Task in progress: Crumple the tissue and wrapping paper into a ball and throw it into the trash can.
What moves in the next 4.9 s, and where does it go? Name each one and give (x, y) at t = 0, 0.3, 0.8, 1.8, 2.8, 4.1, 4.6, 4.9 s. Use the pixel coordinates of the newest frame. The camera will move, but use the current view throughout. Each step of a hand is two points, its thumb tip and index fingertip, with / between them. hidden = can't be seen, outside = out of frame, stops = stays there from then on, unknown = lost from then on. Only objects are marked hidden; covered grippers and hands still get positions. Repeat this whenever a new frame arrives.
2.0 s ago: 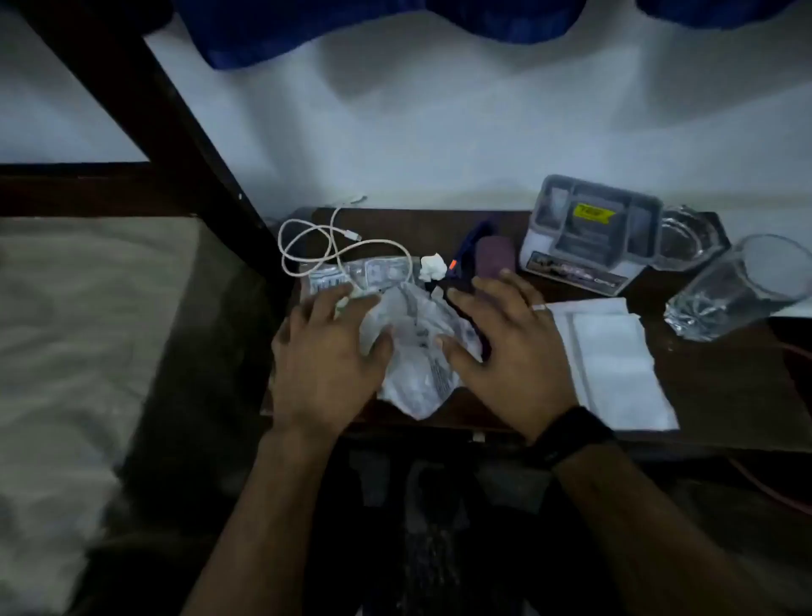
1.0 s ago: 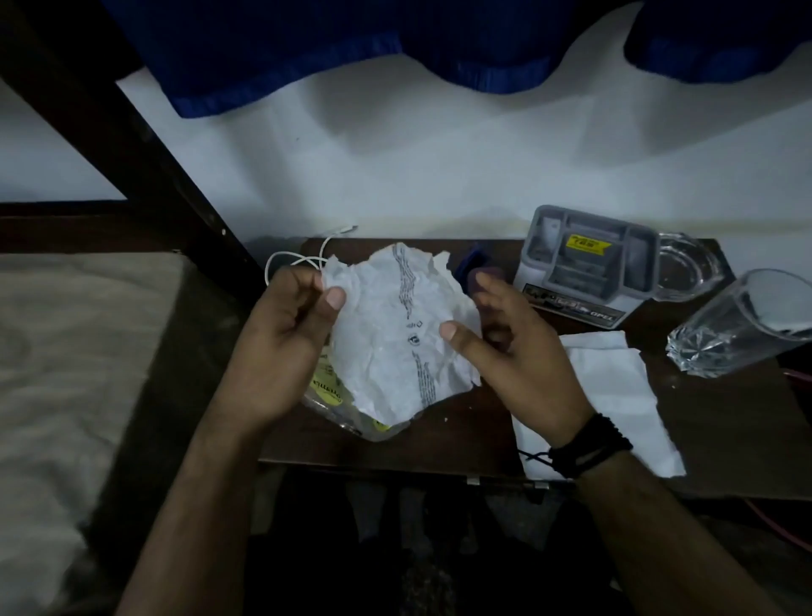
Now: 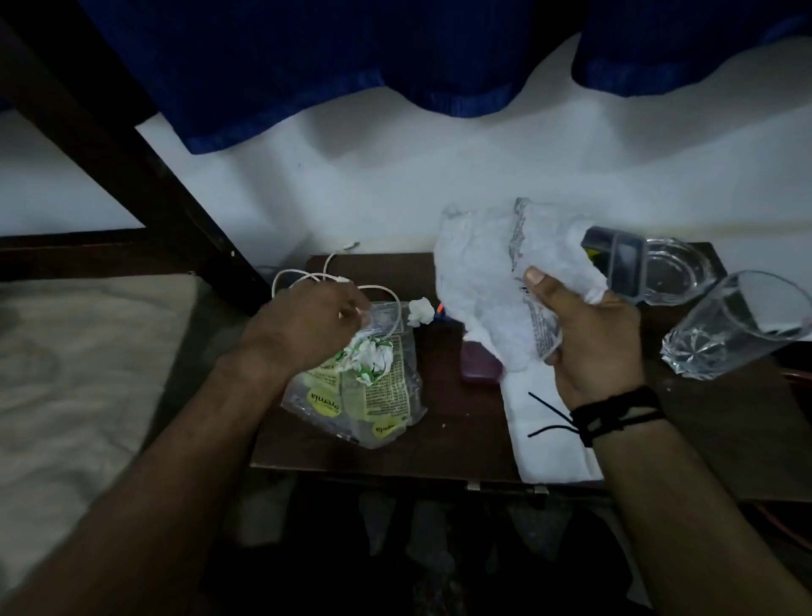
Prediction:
white printed wrapping paper: (507, 277) (533, 263) (533, 266) (501, 269) (491, 270) (488, 278) (439, 282) (439, 283)
small white tissue wad: (420, 311) (421, 311) (415, 235) (518, 282) (508, 288) hidden hidden hidden
green and white crumpled wrapper: (368, 358) (368, 358) (368, 358) (368, 358) (355, 298) (480, 308) (444, 323) (438, 317)
left hand: (366, 313)/(370, 307) (417, 319)/(412, 301) (400, 243)/(415, 231) (343, 280)/(345, 271) (354, 295)/(341, 290) (356, 323)/(364, 302) (436, 325)/(438, 285) (430, 325)/(425, 294)
right hand: (531, 273)/(536, 260) (555, 266)/(561, 259) (558, 274)/(561, 262) (514, 293)/(520, 262) (503, 298)/(513, 273) (484, 302)/(493, 265) (446, 320)/(433, 289) (445, 321)/(430, 293)

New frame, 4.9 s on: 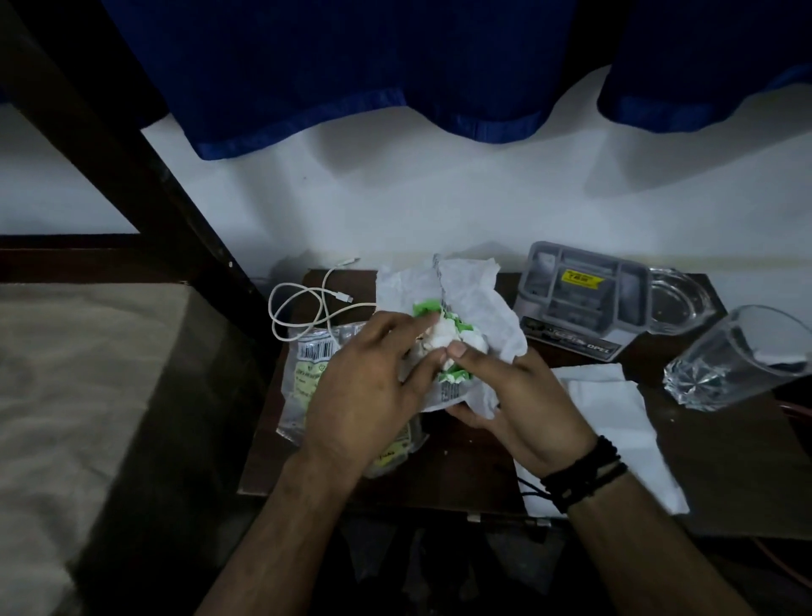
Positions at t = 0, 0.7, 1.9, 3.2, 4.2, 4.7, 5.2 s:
white printed wrapping paper: (450, 305) (466, 308) (466, 317) (457, 334) (473, 344) (457, 352) (503, 344)
green and white crumpled wrapper: (449, 340) (458, 343) (460, 350) (426, 361) (507, 337) (486, 343) hidden
clear plastic bag with yellow labels: (312, 381) (312, 381) (312, 381) (312, 381) (312, 381) (302, 461) (344, 459)
left hand: (441, 349)/(434, 315) (424, 338)/(417, 324) (422, 364)/(450, 325) (442, 367)/(433, 341) (320, 394)/(283, 379) (224, 432)/(255, 419) (264, 484)/(273, 517)
right hand: (456, 345)/(441, 315) (461, 349)/(460, 317) (455, 355)/(453, 336) (454, 324)/(433, 335) (475, 333)/(474, 321) (455, 342)/(454, 326) (506, 334)/(513, 309)

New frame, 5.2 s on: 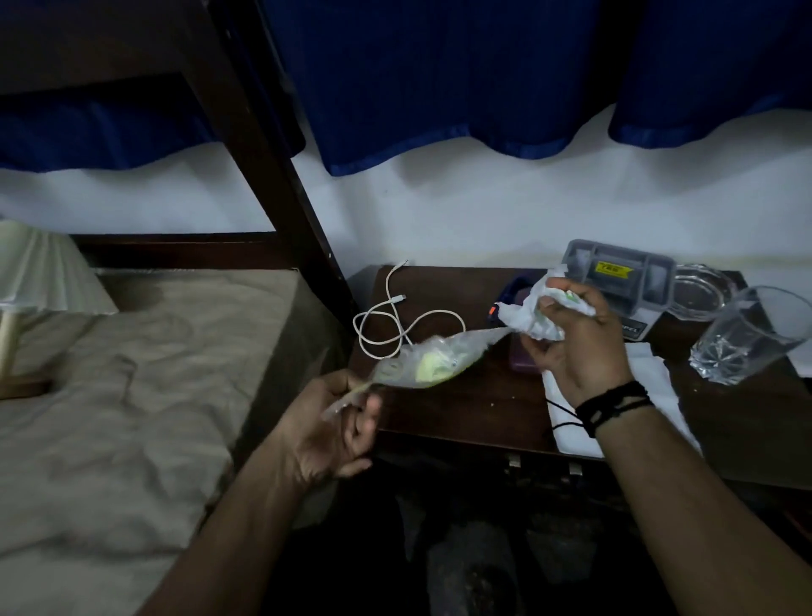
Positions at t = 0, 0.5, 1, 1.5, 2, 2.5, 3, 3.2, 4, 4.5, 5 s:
white printed wrapping paper: (539, 309) (592, 268) (512, 329) (460, 292) (531, 350) (472, 307) (472, 314) (489, 302) hidden hidden hidden
clear plastic bag with yellow labels: (425, 363) (489, 333) (538, 294) (507, 270) (556, 302) (526, 304) (517, 320) (540, 309) (531, 365) (502, 350) (582, 344)
left hand: (366, 390)/(374, 406) (428, 354)/(444, 347) (519, 318)/(522, 312) (469, 308)/(490, 309) (537, 329)/(547, 312) (501, 314)/(500, 296) (490, 325)/(505, 307) (515, 307)/(512, 294) (529, 319)/(527, 336) (486, 339)/(496, 332) (566, 370)/(573, 337)
right hand: (542, 302)/(547, 281) (578, 264)/(595, 240) (504, 329)/(514, 308) (532, 345)/(563, 288) (557, 321)/(558, 307) (538, 314)/(528, 291) (495, 345)/(496, 308) (533, 324)/(530, 305) (549, 284)/(505, 321) (476, 322)/(470, 328) (599, 271)/(603, 320)

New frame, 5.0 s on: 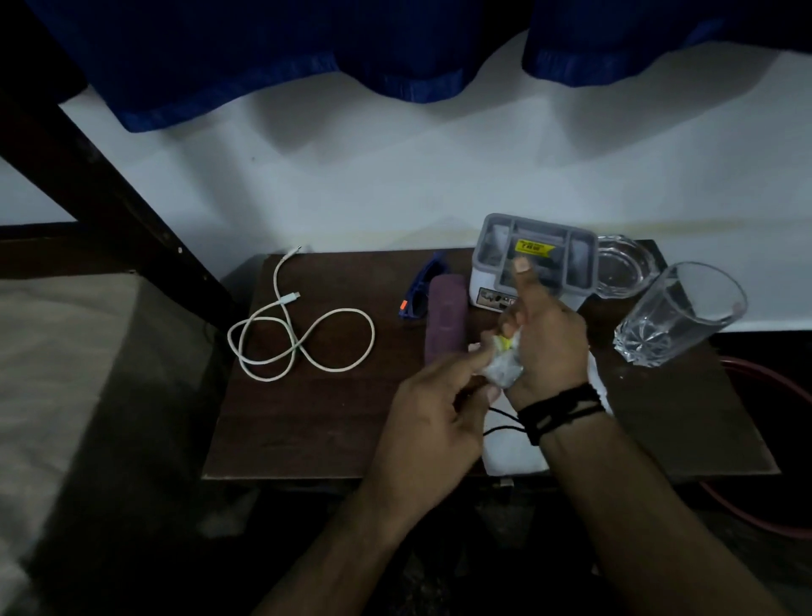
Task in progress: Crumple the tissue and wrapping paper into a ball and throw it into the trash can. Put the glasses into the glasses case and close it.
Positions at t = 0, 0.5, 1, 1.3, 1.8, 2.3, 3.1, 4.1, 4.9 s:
clear plastic bag with yellow labels: (505, 356) (447, 347) (494, 328) (594, 372) outside outside (780, 492) (780, 492) hidden
left hand: (489, 384)/(494, 342) (444, 356)/(436, 358) (476, 373)/(477, 376) (579, 442)/(553, 437) outside outside (808, 459)/(785, 434) (742, 499)/(717, 439) (450, 367)/(444, 338)
right hand: (520, 256)/(527, 318) (444, 280)/(447, 318) (476, 282)/(490, 345) (556, 328)/(598, 409) outside outside outside (782, 518)/(750, 432) (452, 352)/(453, 325)

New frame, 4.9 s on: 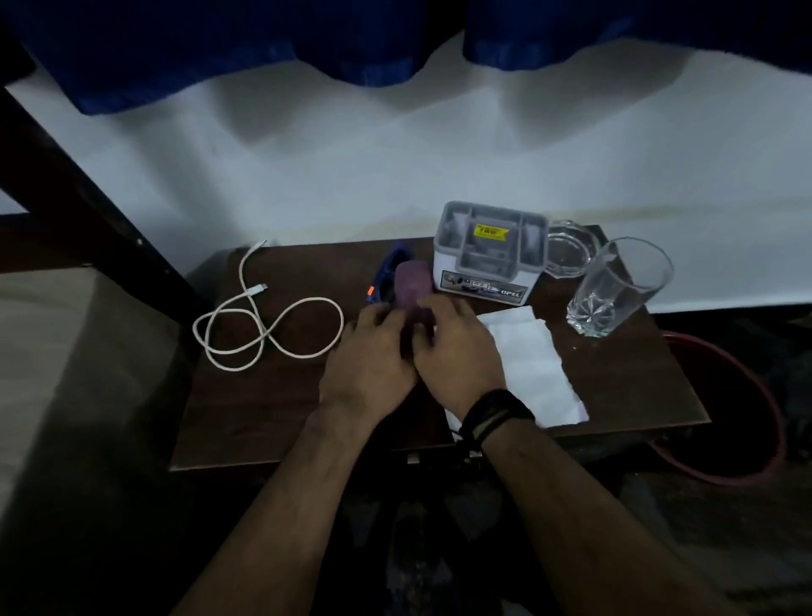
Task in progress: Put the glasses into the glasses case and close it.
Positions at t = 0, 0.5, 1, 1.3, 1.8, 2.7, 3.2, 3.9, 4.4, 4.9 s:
purple glasses case: (412, 292) (406, 298) (427, 268) (405, 273) (420, 301) (409, 303) (430, 290) (427, 308) (421, 295) (422, 292)
blue glasses: (386, 273) (386, 273) (386, 273) (386, 273) (386, 273) (391, 265) (394, 261) (402, 266) (431, 285) (421, 283)
left hand: (416, 342)/(411, 319) (420, 328)/(392, 314) (390, 301)/(410, 290) (421, 299)/(400, 261) (415, 314)/(411, 284) (364, 269)/(374, 263) (392, 270)/(371, 267) (381, 276)/(369, 278) (411, 304)/(413, 310) (418, 315)/(410, 305)
right hand: (418, 330)/(418, 306) (411, 315)/(416, 291) (406, 299)/(407, 288) (400, 330)/(405, 284) (419, 293)/(416, 296) (436, 290)/(421, 290) (456, 274)/(458, 281) (448, 278)/(414, 282) stops

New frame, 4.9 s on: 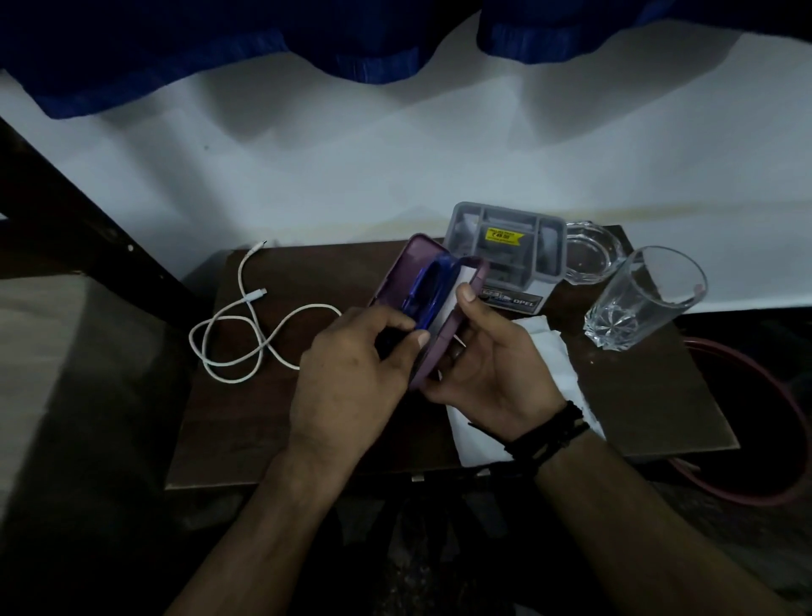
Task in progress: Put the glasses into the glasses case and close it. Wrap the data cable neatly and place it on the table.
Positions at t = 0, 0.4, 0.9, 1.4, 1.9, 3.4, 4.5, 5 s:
purple glasses case: (429, 302) (432, 301) (438, 297) (450, 313) (454, 322) (407, 284) (393, 297) (393, 297)
blue glasses: (428, 298) (446, 304) (452, 310) hidden hidden hidden hidden hidden
white data cable: (256, 330) (256, 330) (256, 330) (256, 330) (256, 330) (256, 330) (230, 352) (205, 336)
left hand: (424, 334)/(415, 322) (430, 337)/(428, 298) (414, 308)/(410, 291) (462, 364)/(435, 294) (430, 369)/(441, 307) (406, 347)/(416, 320) (295, 385)/(307, 361) (255, 343)/(270, 324)
right hand: (454, 294)/(419, 289) (462, 290)/(419, 288) (459, 290)/(414, 288) (463, 291)/(424, 296) (448, 303)/(431, 313) (419, 346)/(415, 325) (327, 376)/(315, 348) (298, 371)/(303, 309)

